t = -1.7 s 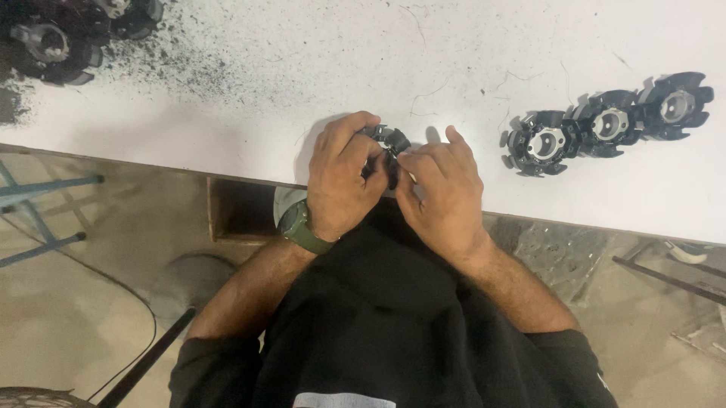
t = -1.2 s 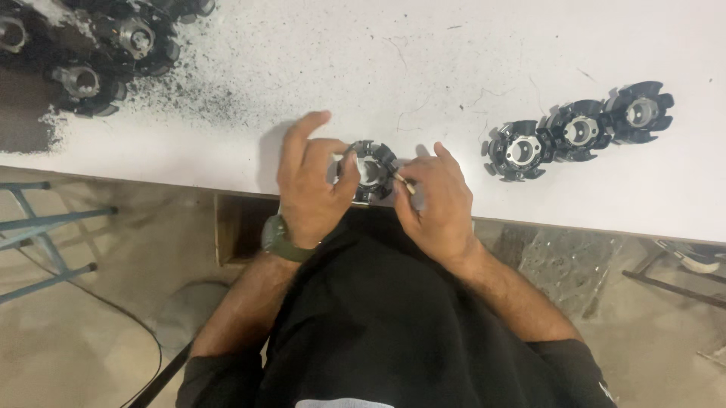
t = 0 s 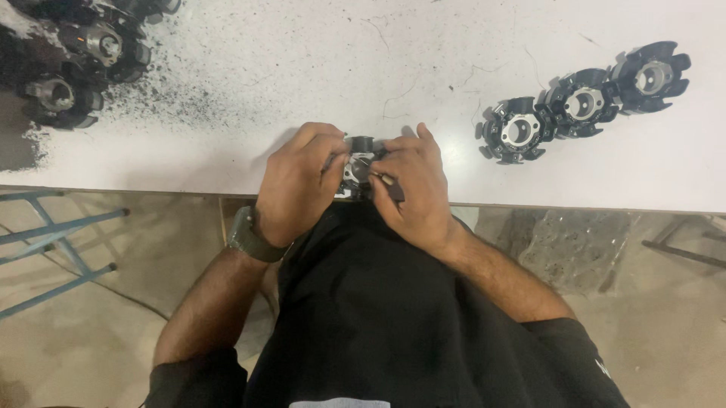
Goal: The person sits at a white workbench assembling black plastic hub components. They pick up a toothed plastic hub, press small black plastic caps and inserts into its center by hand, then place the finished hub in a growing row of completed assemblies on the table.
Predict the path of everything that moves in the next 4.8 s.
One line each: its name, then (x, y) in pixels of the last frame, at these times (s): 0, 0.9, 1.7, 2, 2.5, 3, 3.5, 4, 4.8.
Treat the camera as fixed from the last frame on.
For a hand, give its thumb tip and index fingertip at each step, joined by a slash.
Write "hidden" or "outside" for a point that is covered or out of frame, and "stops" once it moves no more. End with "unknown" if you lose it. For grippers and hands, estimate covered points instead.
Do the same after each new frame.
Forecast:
black toothed plastic hub: (358, 169) (372, 166) (475, 138) (549, 94) (583, 78) stops
black toothed plastic hub: hidden hidden hidden (263, 57) (376, 158) stops
black toothed plastic hub: (108, 46) (108, 46) (118, 83) (121, 93) (139, 107) stops
black toothed plastic hub: (515, 130) (515, 130) (540, 111) (620, 75) (650, 78) stops
black toothed plastic hub: (582, 103) (582, 103) (604, 87) (688, 56) (711, 51) stops
black toothed plastic hub: (651, 77) (651, 77) (665, 67) outside outside stops
small pale-handled hand tool: (383, 178) hidden (499, 139) (573, 95) (432, 158) (416, 147) (419, 167) (407, 173) (406, 172)
left hand: (343, 156)/(343, 147) (357, 171)/(353, 164) unknown
right hand: (375, 178)/(377, 168) (388, 170)/(384, 164) (494, 140)/(497, 131) (569, 98)/(580, 91) (431, 165)/(442, 152) (408, 147)/(417, 136) (410, 162)/(419, 149) (400, 173)/(402, 159) (398, 169)/(400, 156)

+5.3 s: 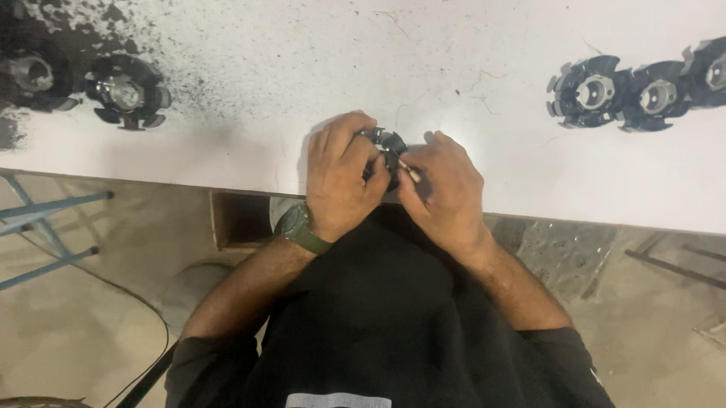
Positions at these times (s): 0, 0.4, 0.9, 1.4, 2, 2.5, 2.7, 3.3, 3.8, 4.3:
black toothed plastic hub: (377, 159) (376, 159) (384, 164) (384, 171) (386, 173) stops
small pale-handled hand tool: (410, 172) (410, 176) (410, 180) (413, 174) (404, 185) (403, 186) (409, 184) (403, 184) (405, 186) (410, 185)
left hand: (377, 161)/(373, 154) (378, 161)/(373, 156) (376, 157)/(378, 139) (368, 161)/(373, 147) (370, 163)/(371, 152) (364, 169)/(367, 159) (371, 169)/(372, 160) (369, 164)/(367, 158) (367, 174)/(366, 166) (370, 179)/(367, 162)
right hand: (401, 172)/(407, 160) (401, 173)/(400, 163) (409, 178)/(417, 177) (404, 172)/(411, 165) (396, 183)/(401, 177) (395, 181)/(401, 176) (400, 177)/(408, 174) (395, 179)/(401, 174) (397, 179)/(404, 176) (399, 177)/(411, 171)

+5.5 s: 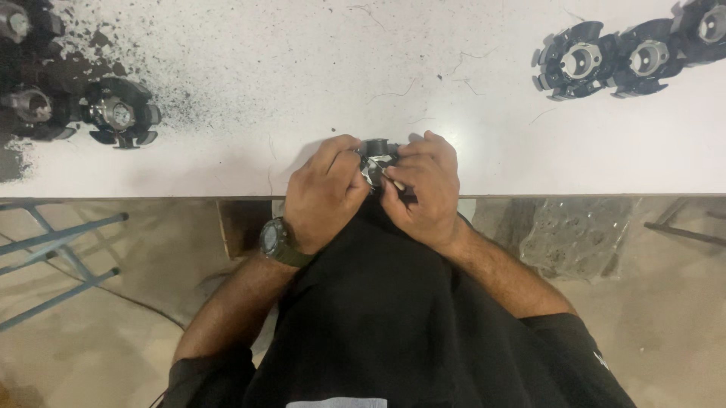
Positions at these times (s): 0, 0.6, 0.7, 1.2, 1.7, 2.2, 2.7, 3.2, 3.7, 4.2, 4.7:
black toothed plastic hub: (377, 168) (377, 168) (404, 155) (546, 91) (563, 79) stops
black toothed plastic hub: (119, 112) (119, 112) (119, 112) (225, 117) (363, 163) (354, 160) (360, 160) stops
small pale-handled hand tool: (395, 181) (402, 172) (431, 159) (573, 83) (404, 168) (400, 169) (396, 169) (392, 171) (394, 171) (404, 170) (397, 158)
left hand: (356, 169)/(355, 162) (344, 227)/(341, 216) (324, 254)/(321, 239) (283, 127)/(205, 78) (380, 175)/(366, 157) (351, 189)/(348, 161) (364, 162)/(360, 146) (369, 161)/(366, 149) (366, 157)/(362, 154) (352, 153)/(341, 133) (348, 155)/(349, 143)
right hand: (385, 177)/(391, 172) (396, 168)/(400, 162) (423, 154)/(430, 146) (565, 86)/(579, 82) (406, 169)/(413, 158) (392, 155)/(396, 142) (388, 170)/(392, 156) (386, 170)/(386, 156) (386, 169)/(389, 158) (392, 165)/(397, 153) (386, 156)/(390, 147)

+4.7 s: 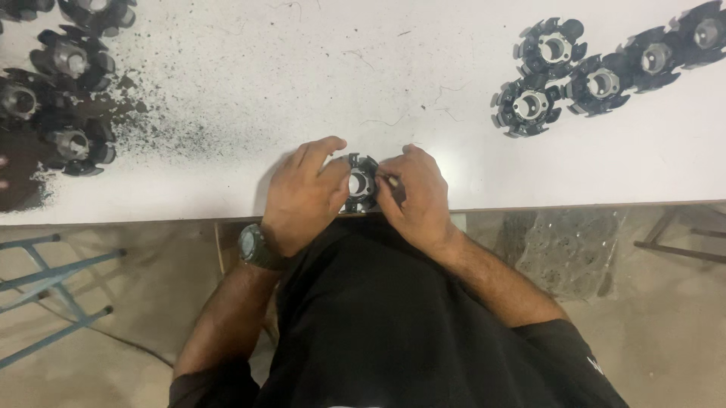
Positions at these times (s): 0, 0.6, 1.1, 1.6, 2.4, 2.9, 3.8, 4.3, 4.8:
black toothed plastic hub: (356, 184) (362, 188) (367, 188) (367, 191) (367, 191) (368, 191) (490, 117) (497, 103) (497, 103)
black toothed plastic hub: (76, 145) (76, 145) (76, 145) (76, 145) (76, 145) (76, 145) (161, 137) (359, 181) (361, 181)
small pale-handled hand tool: (389, 179) (382, 194) (386, 193) (387, 196) (384, 203) (384, 205) (508, 113) (509, 126) (392, 184)
left hand: (345, 179)/(345, 168) (349, 179)/(347, 172) (353, 183)/(350, 176) (351, 191)/(349, 182) (352, 188)/(351, 176) (352, 195)/(350, 188) (206, 154)/(116, 96) (374, 220)/(373, 136) (365, 185)/(357, 164)
right hand: (379, 179)/(383, 169) (374, 194)/(375, 182) (377, 192)/(379, 184) (378, 193)/(383, 185) (373, 199)/(379, 192) (375, 200)/(379, 195) (504, 115)/(515, 109) (502, 130)/(515, 118) (387, 185)/(391, 170)

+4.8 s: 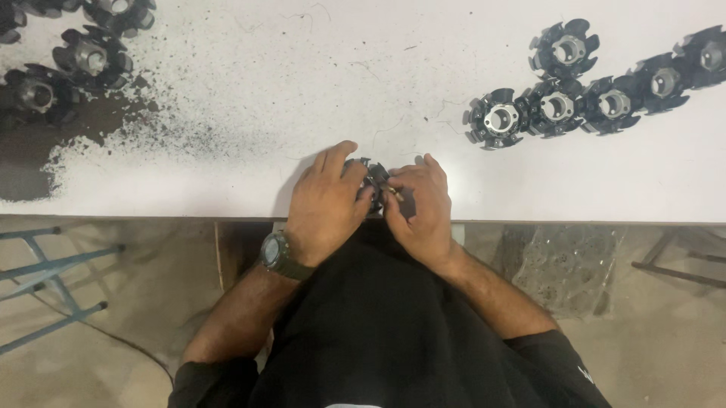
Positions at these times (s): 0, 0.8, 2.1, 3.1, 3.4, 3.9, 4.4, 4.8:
left hand: (367, 193)/(360, 172) (359, 199)/(348, 177) (367, 195)/(363, 171) (362, 195)/(361, 185) (361, 189)/(358, 183) (363, 187)/(359, 179) (364, 194)/(361, 185) (358, 187)/(352, 185)

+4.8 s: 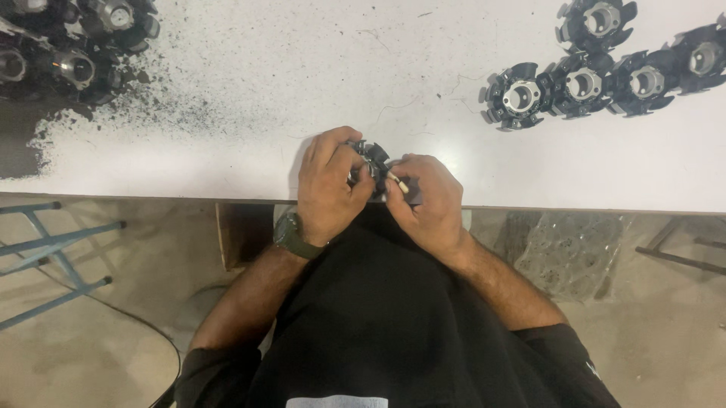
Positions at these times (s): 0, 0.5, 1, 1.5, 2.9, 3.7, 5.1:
small pale-handled hand tool: (399, 182) (393, 181) (398, 181) (391, 181) (388, 178) (391, 166) (382, 181)
left hand: (363, 168)/(357, 165) (364, 168)/(359, 161) (361, 170)/(358, 160) (362, 166)/(362, 159) (359, 166)/(356, 164) (354, 165)/(346, 152) (350, 165)/(351, 153)
right hand: (388, 180)/(398, 170) (387, 180)/(392, 170) (388, 179)/(396, 170) (384, 180)/(387, 170) (382, 176)/(383, 167) (385, 165)/(389, 156) (373, 181)/(377, 171)

